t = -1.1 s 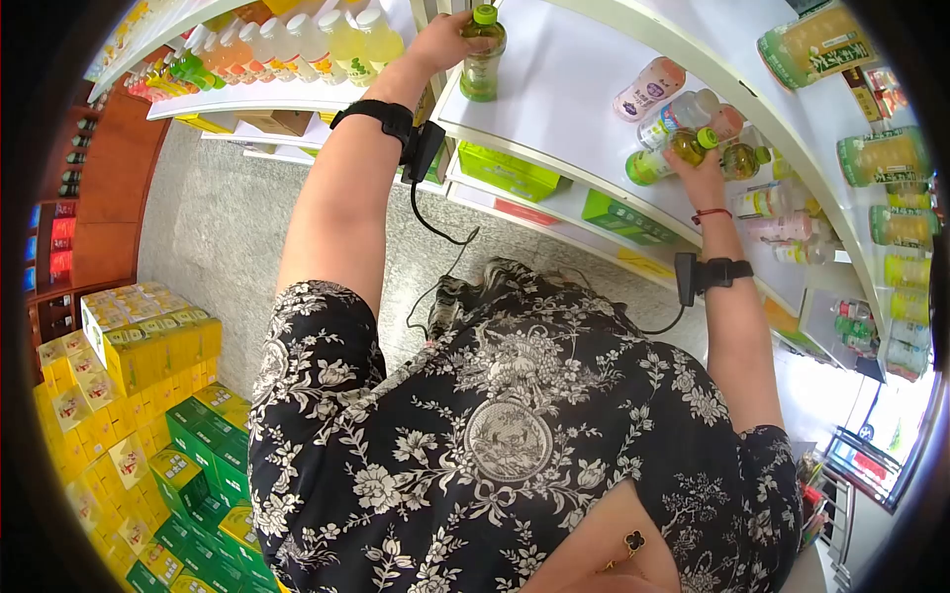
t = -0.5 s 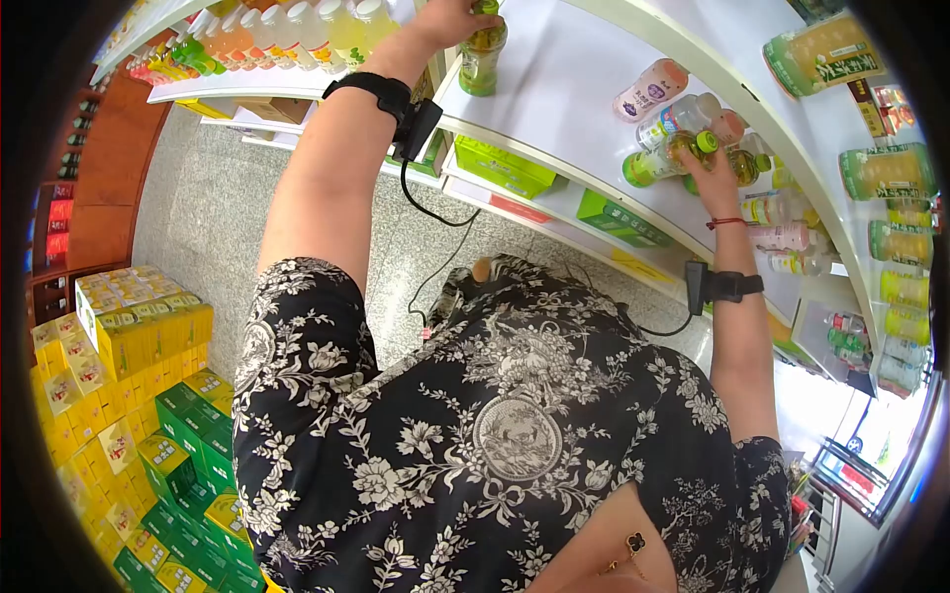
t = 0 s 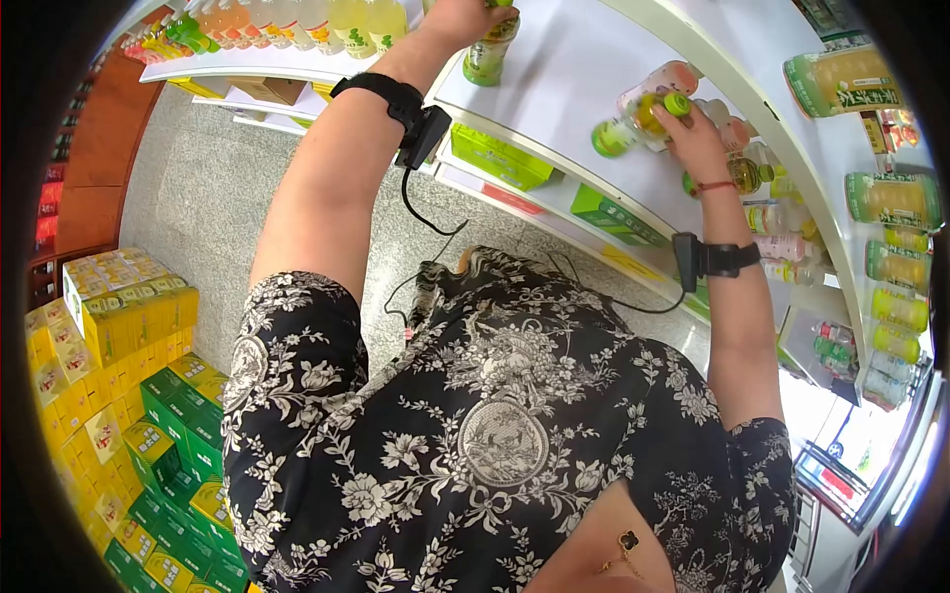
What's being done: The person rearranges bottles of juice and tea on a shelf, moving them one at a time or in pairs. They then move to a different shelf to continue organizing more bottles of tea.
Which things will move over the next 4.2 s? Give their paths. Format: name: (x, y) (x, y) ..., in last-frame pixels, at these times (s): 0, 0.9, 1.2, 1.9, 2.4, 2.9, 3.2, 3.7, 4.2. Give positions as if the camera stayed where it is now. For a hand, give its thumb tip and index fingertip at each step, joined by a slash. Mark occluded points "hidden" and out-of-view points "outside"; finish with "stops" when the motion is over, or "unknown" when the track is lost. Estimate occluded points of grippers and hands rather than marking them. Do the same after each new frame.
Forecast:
green tea bottle with green cap: (637, 123) (558, 69) (563, 69) (550, 64) (534, 56) (540, 53) (538, 53) stops
right hand: (657, 109)/(660, 100) (565, 45)/(571, 32) (571, 40)/(586, 31) (562, 37)/(566, 25) (537, 31)/(543, 20) (528, 28)/(549, 14) (532, 25)/(556, 18) (529, 26)/(545, 20) (529, 25)/(553, 17)

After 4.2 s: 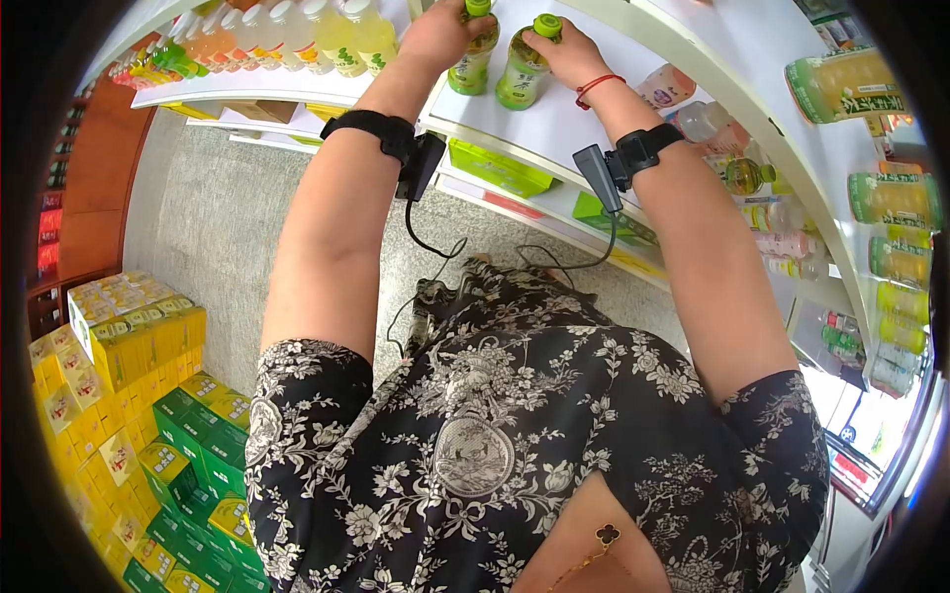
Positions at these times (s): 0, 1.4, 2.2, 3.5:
green tea bottle with green cap: (473, 53) (478, 50) (484, 55) (459, 37)
green tea bottle with green cap: (738, 176) (738, 176) (728, 181) (579, 98)
left hand: (480, 17)/(489, 13) (492, 20)/(470, 7) (487, 23)/outside (541, 40)/(551, 20)
right hand: (520, 37)/(544, 25) (573, 58)/(587, 32) (753, 177)/(763, 165) (601, 73)/(593, 52)

